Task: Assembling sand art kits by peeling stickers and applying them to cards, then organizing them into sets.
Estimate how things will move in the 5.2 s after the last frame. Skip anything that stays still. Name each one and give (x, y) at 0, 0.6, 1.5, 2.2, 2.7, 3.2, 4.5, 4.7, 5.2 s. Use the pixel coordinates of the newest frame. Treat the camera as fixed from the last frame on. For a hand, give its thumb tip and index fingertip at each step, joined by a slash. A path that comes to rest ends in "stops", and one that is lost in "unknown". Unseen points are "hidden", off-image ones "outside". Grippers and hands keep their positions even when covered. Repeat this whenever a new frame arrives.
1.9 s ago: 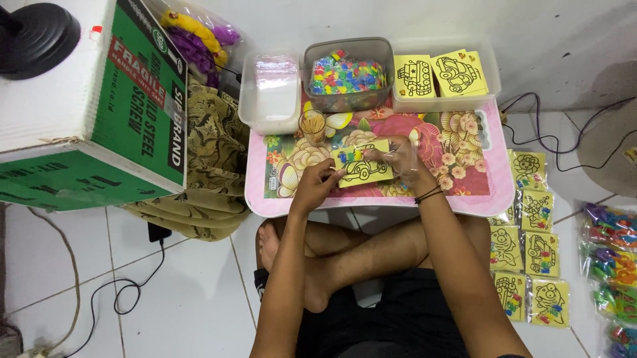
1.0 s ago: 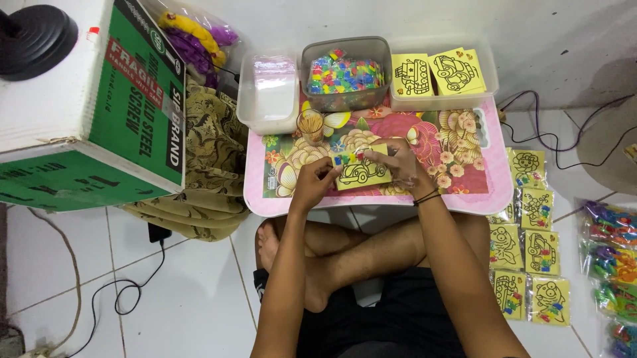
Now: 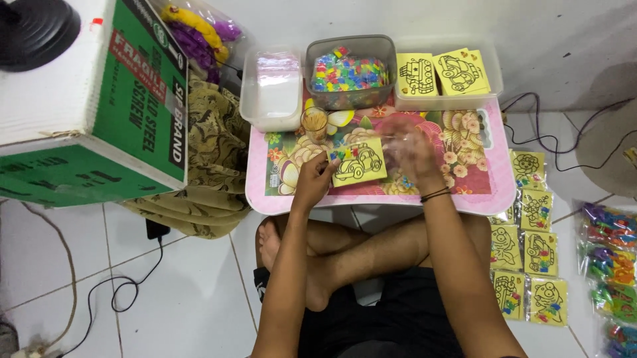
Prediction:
wooden toothpick: hidden hidden hidden (345, 107) (410, 142) (393, 151) hidden hidden hidden
right hand: (414, 123)/(391, 117) (332, 130)/(321, 119) (331, 127)/(331, 127) (355, 105)/(351, 101) (420, 144)/(420, 139) (386, 157)/(386, 150) (379, 161)/(374, 159) (376, 165)/(363, 162) (387, 155)/(407, 125)

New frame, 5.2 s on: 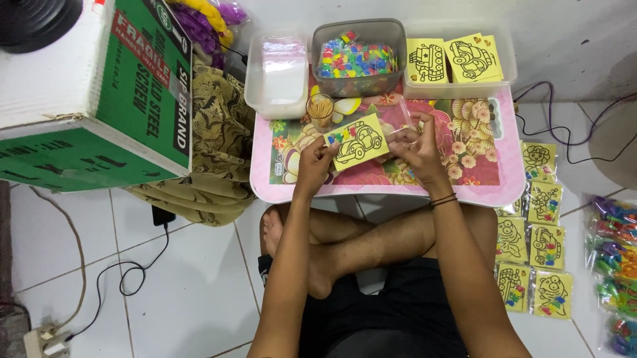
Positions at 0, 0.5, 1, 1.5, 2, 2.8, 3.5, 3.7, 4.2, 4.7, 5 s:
yellow car card in clear sleeve with colored sand packets: (356, 142) (385, 149) (375, 171) (372, 168) (376, 165) (370, 162) (373, 157) (375, 155) (407, 138) (592, 152) (559, 157)
left hand: (335, 145)/(338, 145) (342, 143)/(346, 135) (352, 158)/(347, 128) (349, 153)/(350, 138) (353, 159)/(348, 135) (348, 152)/(343, 132) (348, 152)/(345, 133) (347, 153)/(345, 134) (346, 149)/(346, 135) (343, 150)/(344, 141) (340, 151)/(341, 143)
right hand: (393, 143)/(414, 113) (413, 126)/(436, 105) (389, 142)/(398, 119) (386, 144)/(386, 141) (390, 139)/(387, 144) (386, 145)/(385, 140) (388, 145)/(390, 138) (390, 143)/(384, 138) (411, 145)/(418, 129) (596, 164)/(619, 150) (569, 165)/(576, 150)

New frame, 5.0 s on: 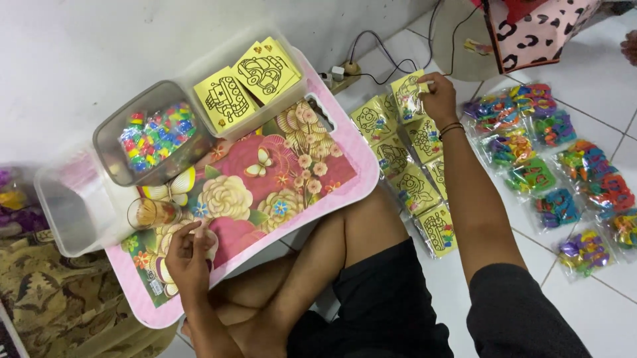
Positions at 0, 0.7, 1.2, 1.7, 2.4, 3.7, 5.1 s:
yellow car card in clear sleeve with colored sand packets: (410, 95) (396, 103) stops
clear plastic sleeve: hidden hidden hidden hidden hidden (60, 212) (103, 186)
right hand: (423, 98)/(418, 82) (411, 105)/(401, 95) (374, 129)/(370, 110) (375, 126)/(374, 107) (384, 122)/(385, 107) (104, 205)/(82, 204) (120, 194)/(122, 191)

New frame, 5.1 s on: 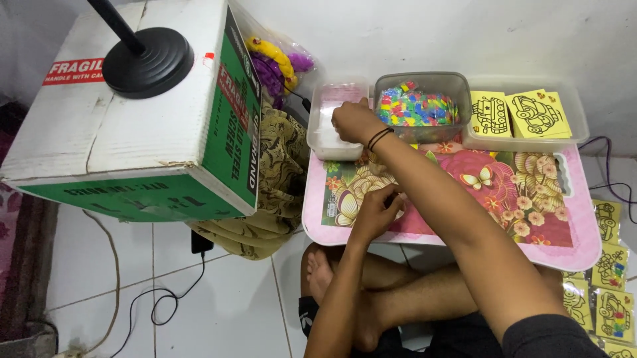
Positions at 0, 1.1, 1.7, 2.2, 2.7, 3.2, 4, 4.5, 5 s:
clear plastic sleeve: (336, 117) (412, 211) (411, 208) (414, 205) (420, 195) (420, 197) (415, 208) stops
yellow car card with white back: (535, 113) (535, 113) (535, 113) (535, 113) (535, 113) (535, 113) (525, 106) (522, 107) (520, 125)
right hand: (341, 130)/(342, 129) (438, 205)/(424, 196) (427, 197)/(424, 198) (430, 193)/(428, 193) (435, 180)/(437, 183) (435, 178)/(434, 181) (513, 126)/(513, 117) (525, 127)/(521, 130) (560, 101)/(549, 104)

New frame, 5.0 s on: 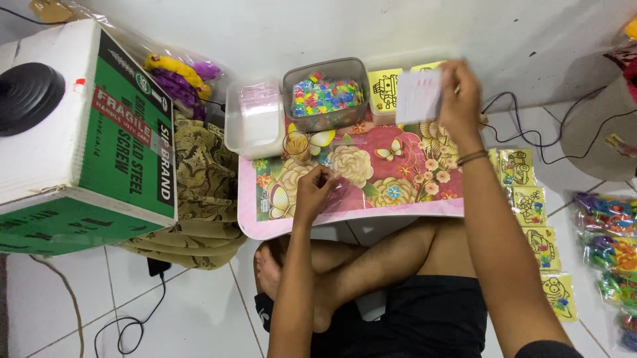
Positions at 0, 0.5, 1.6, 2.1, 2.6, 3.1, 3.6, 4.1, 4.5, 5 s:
clear plastic sleeve: (344, 192) (345, 195) (354, 202) (356, 205) (352, 207) (340, 181) (347, 161) (340, 159) (347, 161) (353, 159)
yellow car card with white back: (419, 96) (393, 133) (370, 165) (374, 178) (376, 168) (391, 145) (386, 149) (383, 145) (387, 147) (371, 148)
left hand: (340, 176)/(337, 179) (342, 177)/(335, 182) (345, 186)/(347, 189) (347, 191)/(350, 191) (347, 188)/(347, 194) (333, 180)/(329, 166) (324, 170)/(321, 162) (320, 169)/(318, 155) (297, 165)/(325, 160) (334, 175)/(335, 168)
right hand: (445, 69)/(437, 73) (408, 138)/(413, 127) (385, 152)/(381, 140) (383, 171)/(378, 168) (386, 157)/(380, 155) (409, 136)/(406, 125) (403, 148)/(398, 134) (399, 151)/(398, 144) (413, 151)/(396, 143) (389, 144)/(396, 133)

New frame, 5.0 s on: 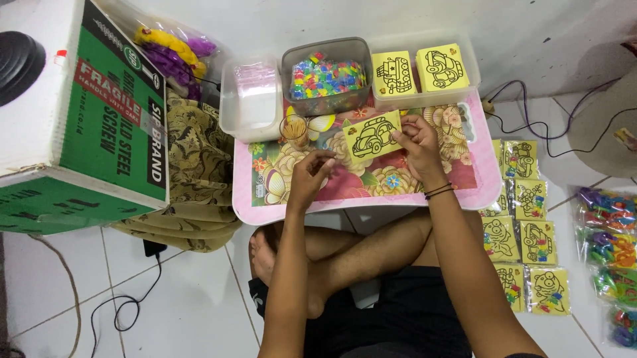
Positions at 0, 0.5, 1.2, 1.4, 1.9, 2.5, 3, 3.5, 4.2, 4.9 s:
clear plastic sleeve: (353, 147) (357, 146) (358, 145) (358, 147) (356, 148) (356, 150) (351, 141) (364, 140) (354, 144) (350, 142)
yellow car card with white back: (373, 136) (363, 143) (352, 147) (352, 148) (347, 151) (342, 152) (336, 147) (354, 145) (341, 148) (339, 145)
left hand: (333, 163)/(335, 156) (335, 163)/(335, 155) (336, 164)/(335, 163) (337, 165)/(335, 165) (336, 165)/(334, 163) (333, 161)/(330, 161) (328, 157)/(325, 156) (335, 163)/(335, 158) (327, 159)/(323, 149) (325, 157)/(321, 147)
right hand: (392, 133)/(399, 121) (390, 134)/(393, 127) (381, 146)/(381, 134) (382, 145)/(380, 134) (382, 150)/(378, 139) (377, 153)/(372, 142) (382, 140)/(392, 110) (385, 138)/(399, 100) (383, 139)/(393, 120) (401, 128)/(403, 117)

